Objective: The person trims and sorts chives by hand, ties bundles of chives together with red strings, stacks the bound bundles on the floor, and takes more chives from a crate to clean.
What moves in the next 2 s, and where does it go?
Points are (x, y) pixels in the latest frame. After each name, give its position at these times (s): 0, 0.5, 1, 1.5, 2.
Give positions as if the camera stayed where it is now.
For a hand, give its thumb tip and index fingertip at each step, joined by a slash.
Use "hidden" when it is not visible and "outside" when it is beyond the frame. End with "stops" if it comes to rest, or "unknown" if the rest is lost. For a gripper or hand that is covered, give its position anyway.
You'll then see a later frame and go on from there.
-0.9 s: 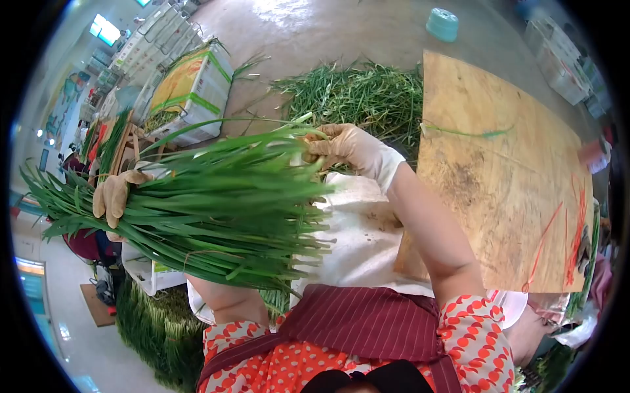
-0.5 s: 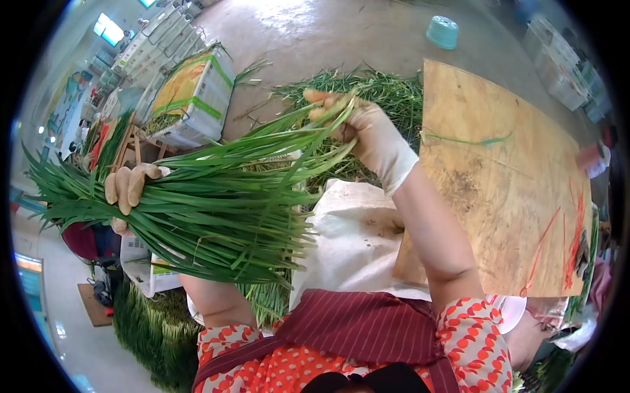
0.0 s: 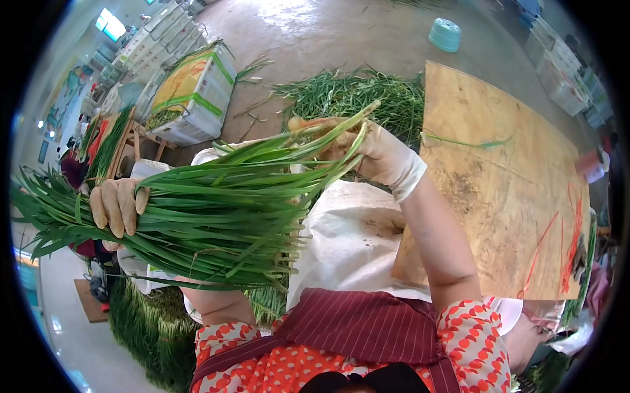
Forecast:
left hand: (115, 250)/(100, 228) (112, 244)/(96, 223) (105, 242)/(90, 223) (113, 223)/(102, 200) (107, 223)/(99, 202)
right hand: (350, 145)/(309, 130) (316, 162)/(311, 113) (330, 143)/(320, 136) (319, 150)/(306, 147) (387, 134)/(381, 111)

